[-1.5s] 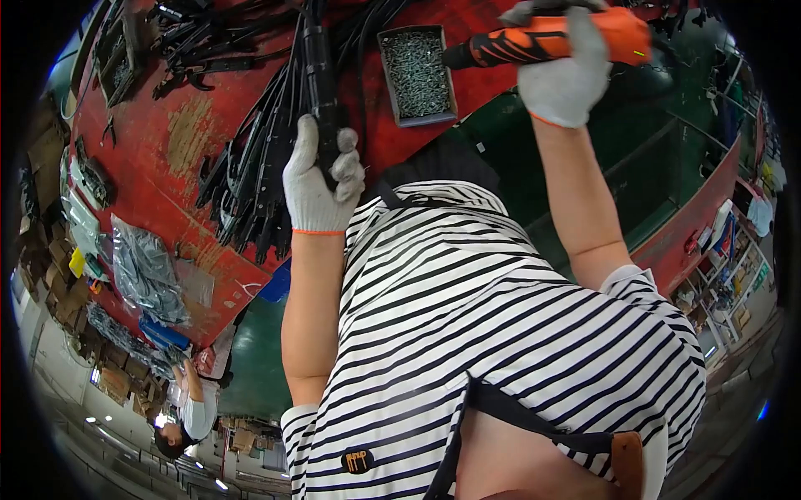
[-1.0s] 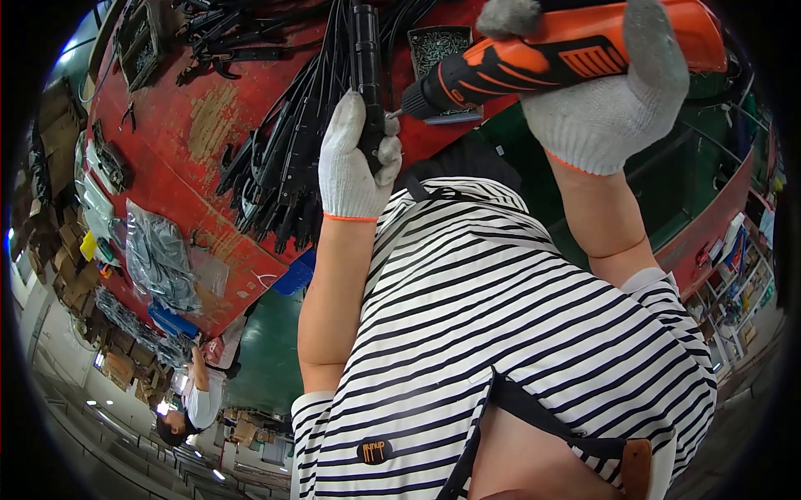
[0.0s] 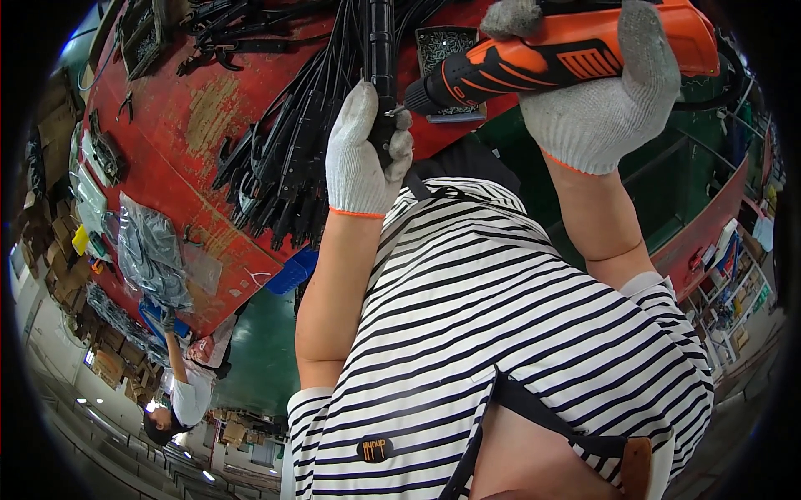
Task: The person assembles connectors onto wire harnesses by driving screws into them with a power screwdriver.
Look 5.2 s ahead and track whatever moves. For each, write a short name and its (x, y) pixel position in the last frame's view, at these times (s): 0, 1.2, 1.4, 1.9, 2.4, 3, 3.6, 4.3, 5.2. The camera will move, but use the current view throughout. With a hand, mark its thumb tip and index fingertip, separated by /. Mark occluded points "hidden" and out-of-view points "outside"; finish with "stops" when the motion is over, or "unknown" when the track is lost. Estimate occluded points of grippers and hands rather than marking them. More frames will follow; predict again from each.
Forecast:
orange and black power screwdriver: (563, 57) (560, 78) (550, 56) (530, 56) (513, 60) (312, 57) (355, 91) (378, 95) (420, 63)
black clamp connector with cable: (380, 72) (331, 124) (289, 138) hidden hidden hidden hidden hidden hidden
black clamp connector with cable: hidden hidden hidden hidden (234, 40) (247, 89) (310, 120) (339, 118) (382, 105)
left hand: (358, 89)/(380, 90) (342, 157)/(326, 144) (279, 156)/(262, 140) (271, 136)/(270, 139) (201, 59)/(197, 54) (236, 140)/(242, 126) (323, 164)/(274, 140) (348, 145)/(335, 142) (350, 111)/(388, 97)
right hand: (651, 19)/outside (683, 103)/(658, 21) (623, 48)/outside (566, 38)/(553, 4) (542, 39)/(540, 16) (283, 21)/(271, 26) (311, 75)/(300, 75) (335, 64)/(319, 70) (383, 42)/(361, 41)

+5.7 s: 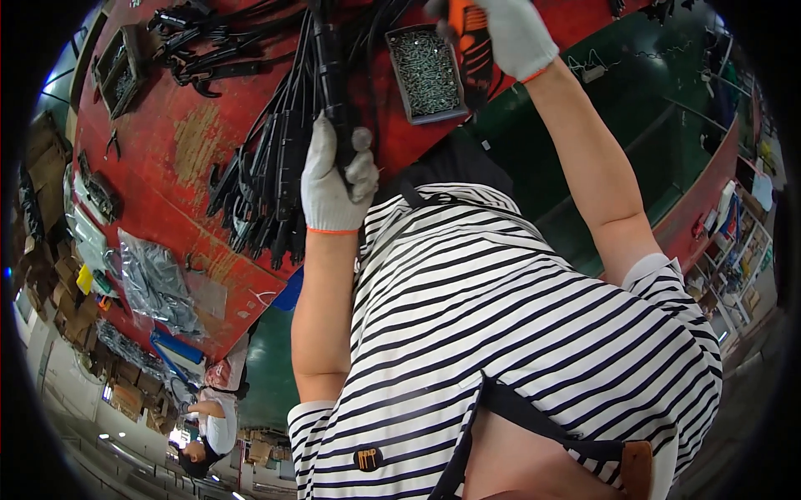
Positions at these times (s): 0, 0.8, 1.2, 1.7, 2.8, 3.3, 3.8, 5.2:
orange and black power screwdriver: (473, 40) (483, 41) (475, 38) (493, 32) (499, 59) (485, 61) (501, 98) (456, 37)
black clamp connector with cable: (333, 94) (332, 108) (331, 108) (331, 103) (349, 86) (350, 88) (350, 93) (239, 139)
left hand: (311, 125)/(346, 126) (307, 128)/(350, 145) (306, 128)/(350, 144) (308, 124)/(351, 143) (329, 106)/(345, 95) (331, 107)/(347, 93) (334, 108)/(352, 111) (224, 130)/(222, 126)
right hand: outside (481, 17)/(491, 5) (470, 17)/(481, 5) (491, 8)/outside (589, 17)/outside (567, 49)/outside (525, 52)/outside (487, 8)/outside

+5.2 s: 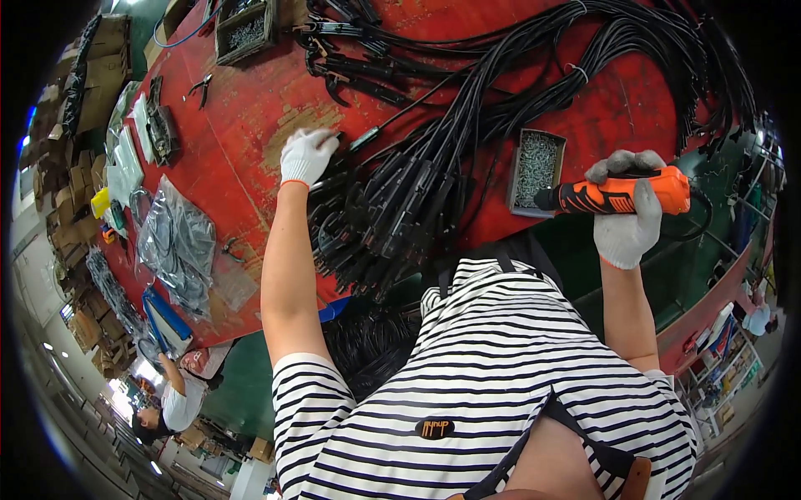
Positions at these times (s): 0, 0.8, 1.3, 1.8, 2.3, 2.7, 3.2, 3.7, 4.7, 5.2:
orange and black power screwdriver: (616, 195) (588, 183) (461, 162) (457, 178) (451, 161) (457, 168) (459, 185) (483, 177) (506, 178) (616, 176)
black clamp connector with cable: (367, 89) (341, 110) (407, 167) (431, 201) (434, 190) (440, 191) (441, 207) (459, 201) (475, 198) (479, 193)
left hand: (333, 142)/(329, 135) (332, 128)/(316, 119) (390, 199)/(367, 186) (426, 224)/(391, 195) (426, 218)/(396, 193) (420, 214)/(409, 194) (413, 209)/(430, 227) (450, 207)/(423, 193) (445, 208)/(464, 201) (440, 201)/(469, 226)
right hand: (642, 189)/(641, 158) (598, 169)/(600, 141) (437, 121)/(421, 117) (427, 142)/(423, 149) (432, 124)/(421, 130) (442, 131)/(427, 131) (439, 171)/(418, 154) (456, 153)/(450, 155) (481, 154)/(475, 150) (625, 158)/(632, 138)

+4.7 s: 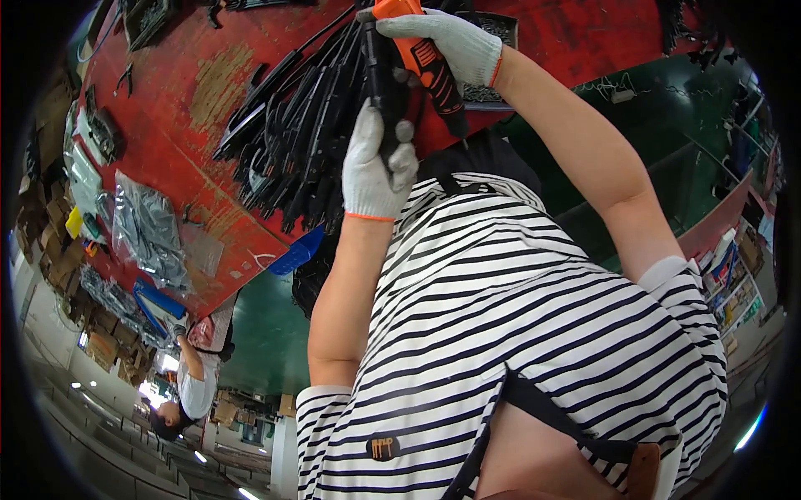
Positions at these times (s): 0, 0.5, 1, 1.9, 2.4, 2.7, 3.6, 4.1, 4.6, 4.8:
orange and black power screwdriver: (425, 60) (579, 45) (550, 49) (558, 48) (640, 101) (615, 92) (557, 67) (553, 67) (555, 58) (565, 90)
black clamp connector with cable: (380, 87) (373, 82) (368, 90) (366, 85) (381, 72) (388, 71) (385, 76) stops
left hand: (358, 111)/(385, 100) (350, 104)/(391, 126) (343, 109)/(384, 128) (341, 107)/(384, 129) (355, 93)/(399, 111) (362, 90)/(400, 102) (366, 94)/(391, 94) stops
right hand: (381, 37)/(381, 37) (586, 21)/outside (548, 30)/(563, 20) (561, 26)/(574, 18) (705, 111)/(704, 58) (675, 81)/(673, 15) (606, 28)/outside (629, 49)/(625, 7) (582, 7)/outside (599, 47)/(598, 3)

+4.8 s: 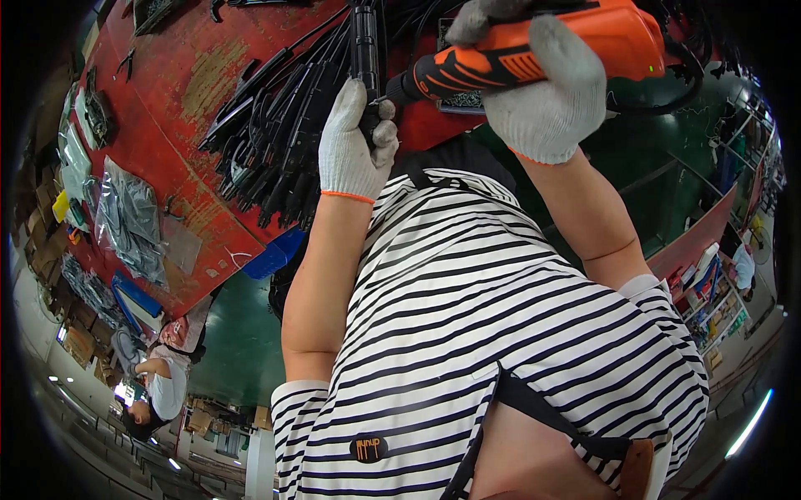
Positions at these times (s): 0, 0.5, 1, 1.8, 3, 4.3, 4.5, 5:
orange and black power screwdriver: (523, 60) (532, 72) (505, 42) (483, 23) (493, 20) (373, 71) (371, 72) (366, 71)
black clamp connector with cable: (365, 70) (365, 71) (367, 72) (345, 72) (245, 62) stops
black clamp connector with cable: hidden hidden hidden hidden (263, 10) (336, 106) stops
left hand: (348, 84)/(370, 88) (343, 83)/(375, 90) (350, 82)/(373, 83) (329, 86)/(341, 90) (241, 20)/(238, 8) (345, 140)/(309, 111) (346, 144)/(310, 108) (347, 139)/(319, 110)
right hand: (549, 15)/outside (542, 61)/outside (436, 6)/outside outside (512, 5)/outside (312, 63)/(336, 63) (309, 64)/(335, 66) (303, 66)/(328, 68)

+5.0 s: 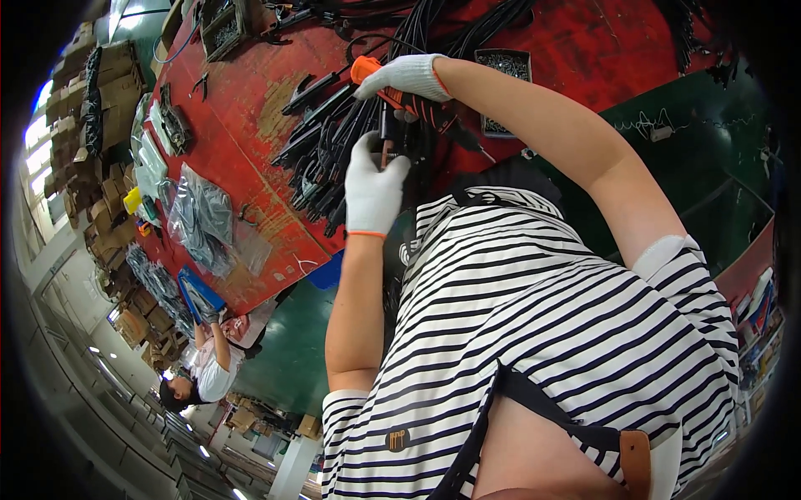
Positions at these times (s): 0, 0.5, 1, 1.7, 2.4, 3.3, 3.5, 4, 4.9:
orange and black power screwdriver: (411, 102) (406, 105) (408, 125) (441, 90) (560, 57) (540, 59) (535, 58) (534, 56) (583, 61)
black clamp connector with cable: (388, 131) (381, 135) (386, 156) (418, 130) (399, 102) (404, 101) (402, 101) (405, 101) (414, 94)
left hand: (397, 161)/(374, 137) (385, 169)/(350, 130) (382, 152)/(367, 143) (386, 129)/(425, 134) (375, 115)/(414, 139) (381, 116)/(417, 141) (379, 117)/(415, 140) (379, 115)/(417, 137) (388, 107)/(429, 132)
right hand: (357, 99)/(380, 101) (353, 104)/(378, 103) (354, 128)/(377, 124) (382, 84)/(405, 82) (562, 31)/(570, 16) (531, 43)/(546, 31) (525, 44)/(539, 32) (524, 42)/(539, 30) (635, 31)/(625, 15)

